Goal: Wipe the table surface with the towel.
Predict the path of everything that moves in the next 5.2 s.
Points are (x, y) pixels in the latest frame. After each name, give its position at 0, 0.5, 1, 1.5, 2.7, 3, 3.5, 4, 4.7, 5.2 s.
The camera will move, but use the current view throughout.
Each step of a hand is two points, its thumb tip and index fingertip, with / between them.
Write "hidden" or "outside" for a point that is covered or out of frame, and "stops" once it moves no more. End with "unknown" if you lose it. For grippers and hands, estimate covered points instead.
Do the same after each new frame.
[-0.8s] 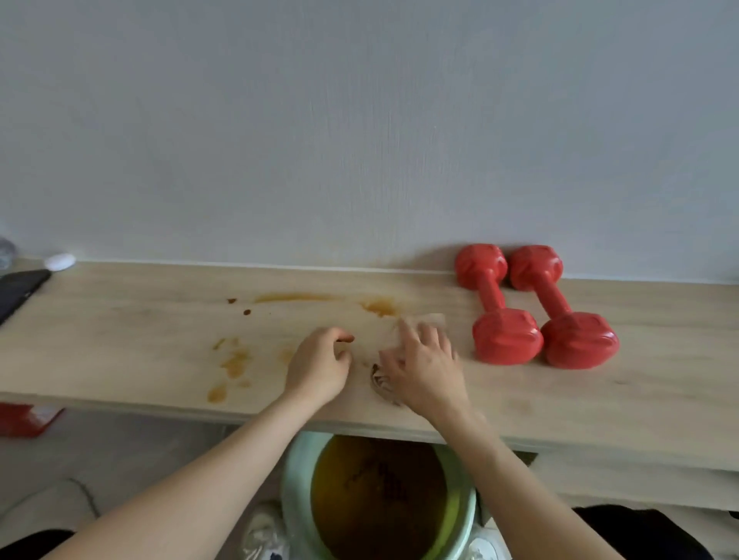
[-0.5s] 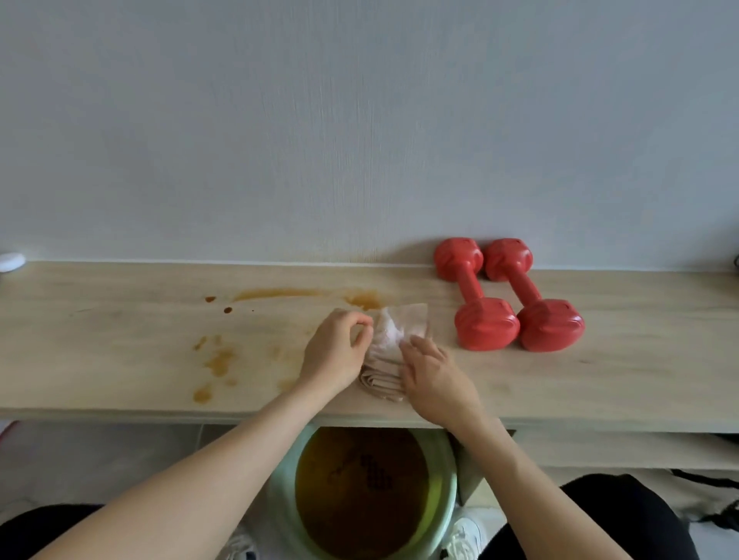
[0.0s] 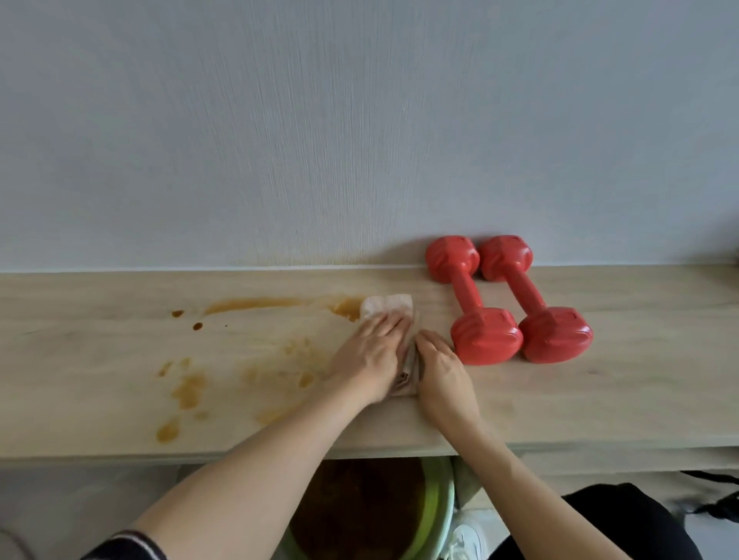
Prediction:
folded beige towel: (389, 344) (370, 305) (312, 296) (334, 362) (256, 297) (253, 327) (249, 304) (193, 315) (183, 315) (206, 327)
left hand: (401, 337)/(407, 306) (380, 294)/(380, 272) (318, 290)/(316, 269) (348, 355)/(349, 322) (260, 291)/(260, 268) (262, 319)/(259, 291) (254, 297)/(251, 271) (194, 309)/(192, 283) (184, 310)/(177, 287) (208, 320)/(202, 295)
right hand: (420, 355)/(415, 330) (407, 336)/(401, 313) (400, 326)/(392, 302) (397, 335)/(389, 315) (336, 309)/(332, 290) (334, 311)/(331, 288) (336, 313)/(331, 292) (308, 308)/(294, 284) stops

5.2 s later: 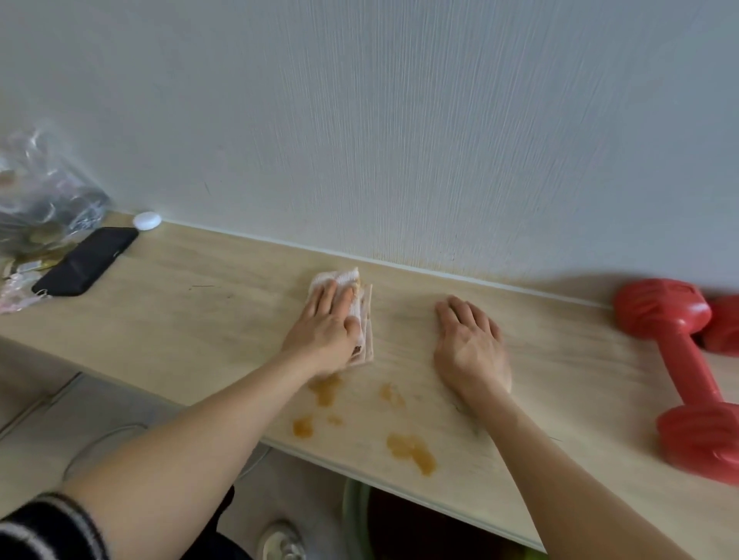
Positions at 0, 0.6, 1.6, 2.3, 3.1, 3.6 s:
folded beige towel: (342, 318) (445, 374) (348, 391) (297, 328) (364, 321) (502, 406)
left hand: (346, 312)/(342, 283) (455, 372)/(453, 333) (352, 386)/(354, 343) (300, 326)/(294, 296) (375, 319)/(375, 287) (517, 407)/(530, 372)
right hand: (451, 324)/(440, 297) (500, 346)/(491, 319) (411, 393)/(397, 350) (381, 347)/(368, 330) (447, 342)/(433, 322) (581, 432)/(554, 399)

